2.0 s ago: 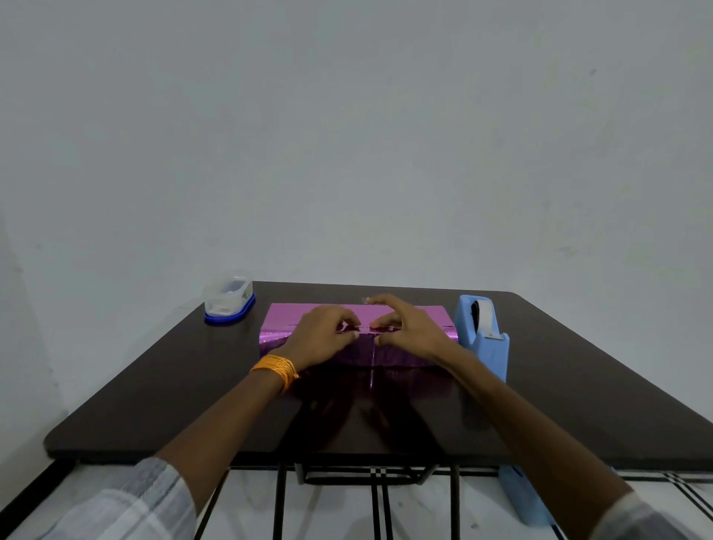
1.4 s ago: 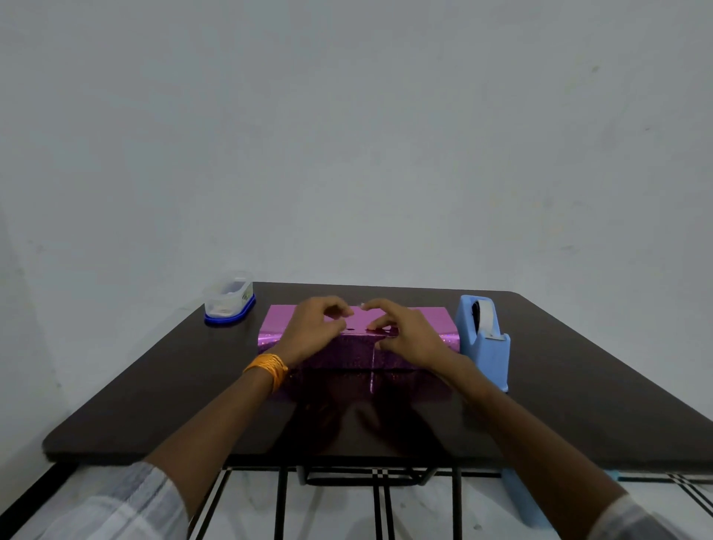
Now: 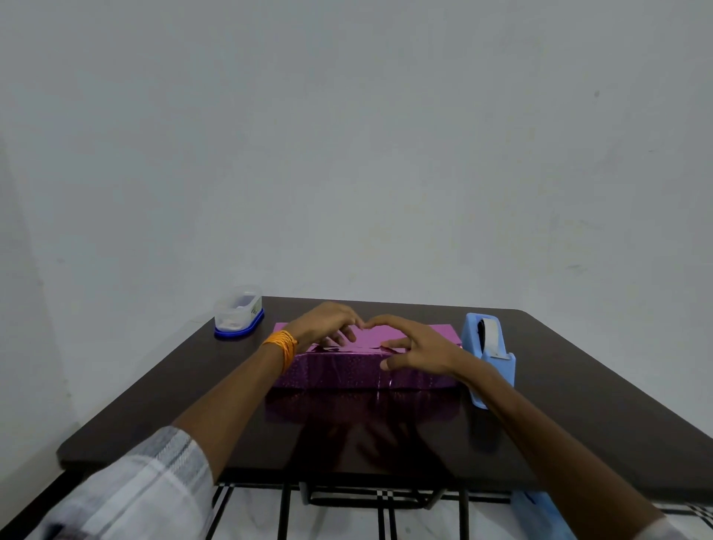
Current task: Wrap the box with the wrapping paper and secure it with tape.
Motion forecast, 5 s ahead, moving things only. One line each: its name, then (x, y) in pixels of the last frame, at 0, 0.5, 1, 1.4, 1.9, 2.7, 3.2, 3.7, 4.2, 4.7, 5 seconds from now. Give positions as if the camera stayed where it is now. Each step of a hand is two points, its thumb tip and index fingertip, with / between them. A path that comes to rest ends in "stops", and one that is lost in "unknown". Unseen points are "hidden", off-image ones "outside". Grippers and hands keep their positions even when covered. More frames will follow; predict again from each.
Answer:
left hand: (353, 320)/(362, 328) (361, 357)/(357, 348) (360, 362)/(357, 346) stops
right hand: (376, 365)/(365, 326) (378, 361)/(370, 329) (387, 333)/(388, 332) (390, 330)/(390, 328) (385, 320)/(387, 323) (383, 332)/(378, 329) (384, 339)/(378, 335) (383, 333)/(368, 311) (379, 343)/(367, 321) (376, 345)/(368, 334) (371, 346)/(367, 336)

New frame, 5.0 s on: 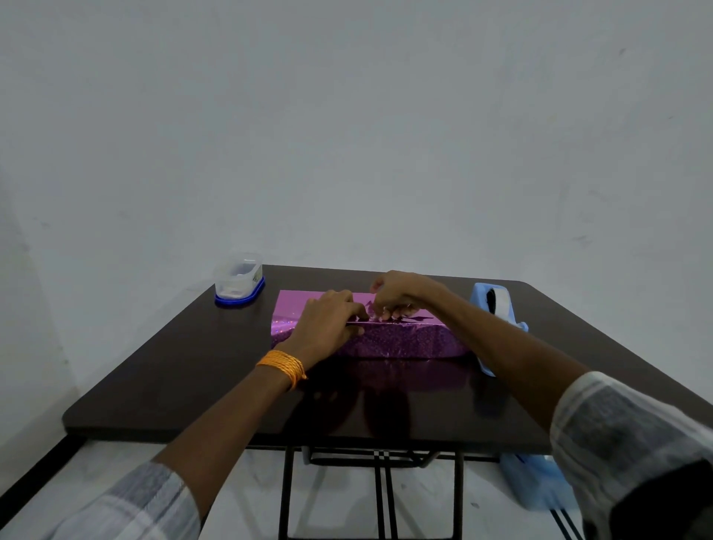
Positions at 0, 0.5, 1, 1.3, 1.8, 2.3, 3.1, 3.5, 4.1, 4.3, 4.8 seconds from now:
left hand: (366, 328)/(366, 313) (365, 327)/(367, 312) (365, 328)/(365, 313) (364, 327)/(364, 312) (365, 329)/(364, 302) (389, 304)/(379, 307) (502, 336)/(489, 324) (506, 337)/(492, 323) (503, 337)/(491, 324) (495, 330)/(486, 325) (386, 304)/(388, 305)
right hand: (381, 314)/(376, 304) (399, 317)/(401, 312) (396, 319)/(411, 305) (380, 316)/(381, 314) (398, 314)/(399, 313) (471, 298)/(467, 306) (507, 307)/(513, 310) (512, 319)/(515, 327) (516, 358)/(526, 371) (526, 345)/(531, 359) (438, 302)/(444, 307)

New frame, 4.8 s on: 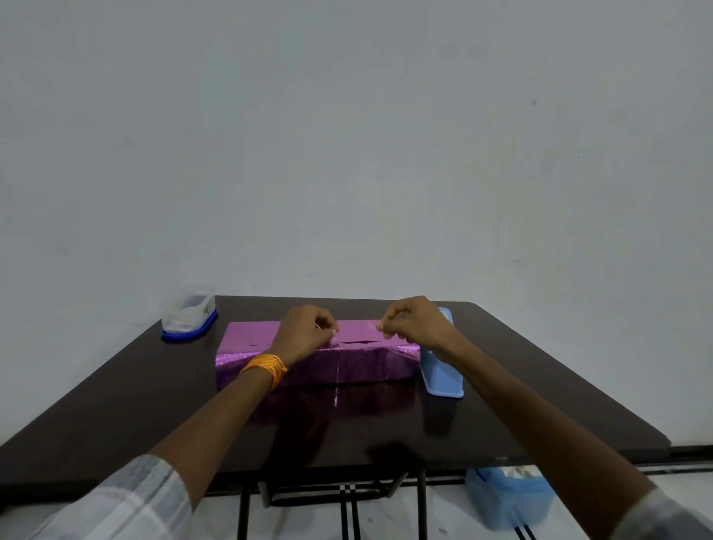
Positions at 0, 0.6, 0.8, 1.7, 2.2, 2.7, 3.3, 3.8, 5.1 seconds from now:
left hand: (333, 330)/(335, 331) (350, 340)/(350, 339) (350, 340)/(349, 341) (348, 339)/(349, 339) (347, 340)/(348, 340) (349, 337)/(348, 339) (356, 314)/(364, 312) (443, 362)/(431, 349) (443, 362)/(430, 347)
right hand: (380, 326)/(385, 330) (363, 324)/(361, 300) (361, 333)/(356, 308) (362, 334)/(353, 307) (363, 343)/(361, 314) (367, 340)/(376, 313) (457, 335)/(478, 343) (448, 343)/(454, 344) (456, 385)/(463, 389)

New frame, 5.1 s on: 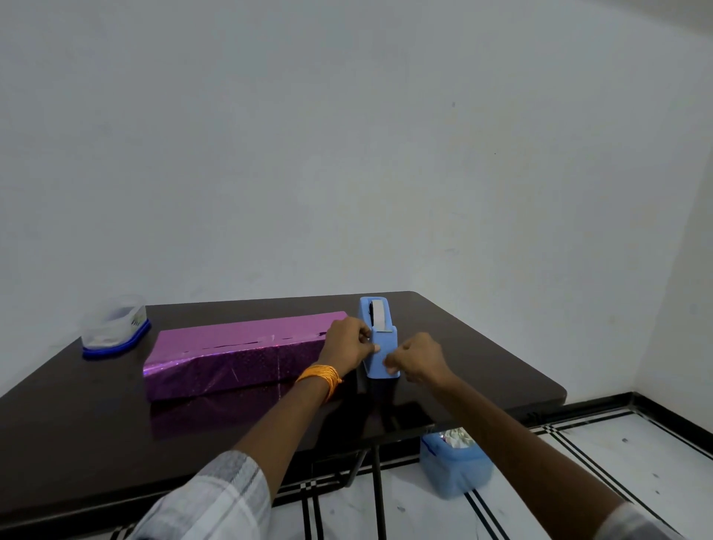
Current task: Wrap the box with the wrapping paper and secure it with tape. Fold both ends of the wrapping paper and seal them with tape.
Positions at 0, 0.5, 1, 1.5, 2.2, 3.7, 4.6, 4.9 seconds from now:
box wrapped in shiny pink paper: (247, 354) (247, 354) (259, 351) (256, 352) (259, 351) (258, 346) (261, 311) (236, 301)
left hand: (378, 347)/(367, 334) (223, 316)/(228, 320) (205, 350)/(200, 349) (205, 350)/(203, 348) (206, 349)/(203, 350) (209, 303)/(204, 319) (241, 304)/(240, 290) (265, 305)/(233, 298)
right hand: (390, 367)/(396, 370) (290, 309)/(300, 317) (224, 329)/(226, 329) (219, 343)/(212, 313) (220, 348)/(214, 320) (246, 352)/(252, 343) (293, 304)/(286, 307) (277, 275)/(289, 264)

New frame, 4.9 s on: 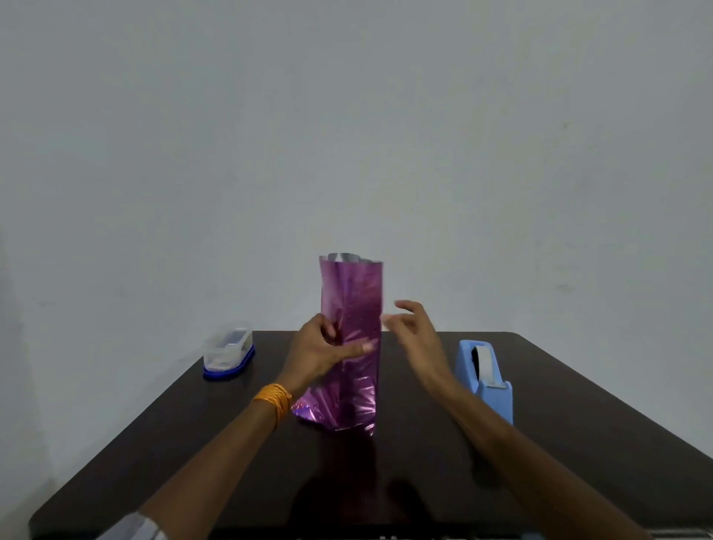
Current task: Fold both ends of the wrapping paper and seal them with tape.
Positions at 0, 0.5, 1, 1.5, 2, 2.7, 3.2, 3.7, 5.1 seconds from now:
box wrapped in shiny pink paper: (350, 347) (355, 351) (362, 357) stops
left hand: (371, 349)/(339, 338) (334, 302)/(314, 291) (368, 322)/(342, 290) (369, 312)/(343, 286) (365, 286)/(373, 291) (366, 293)/(370, 297) (373, 303)/(371, 299) stops
right hand: (384, 318)/(394, 306) (378, 328)/(399, 293) (390, 328)/(388, 304) (383, 297)/(376, 306) (378, 296)/(371, 302) (381, 303)/(376, 303) (379, 303)/(375, 302) (431, 316)/(426, 317) (490, 367)/(496, 367)

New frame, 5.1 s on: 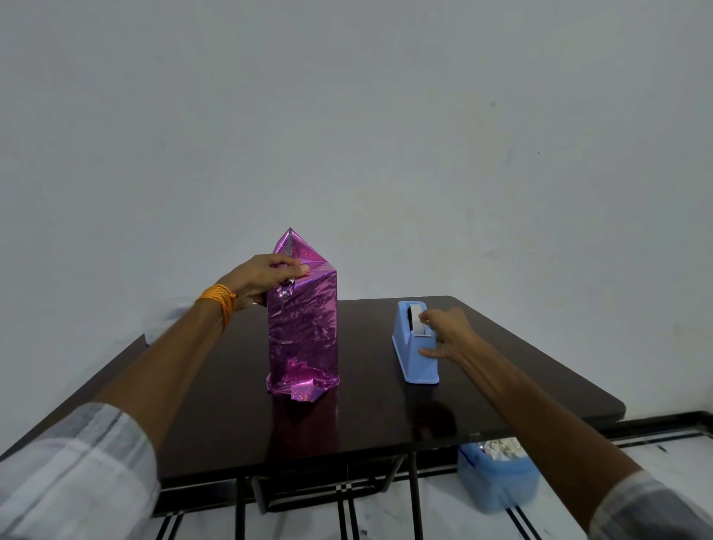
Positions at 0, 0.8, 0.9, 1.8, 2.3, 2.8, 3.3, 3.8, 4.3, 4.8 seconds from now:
right hand: (420, 322)/(426, 322) (417, 338)/(426, 348) (416, 340)/(423, 353) (418, 332)/(420, 339) (358, 286)/(351, 255) (307, 262)/(293, 230) (302, 267)/(282, 232) (302, 270)/(280, 242) (298, 267)/(306, 237) (308, 264)/(319, 248)

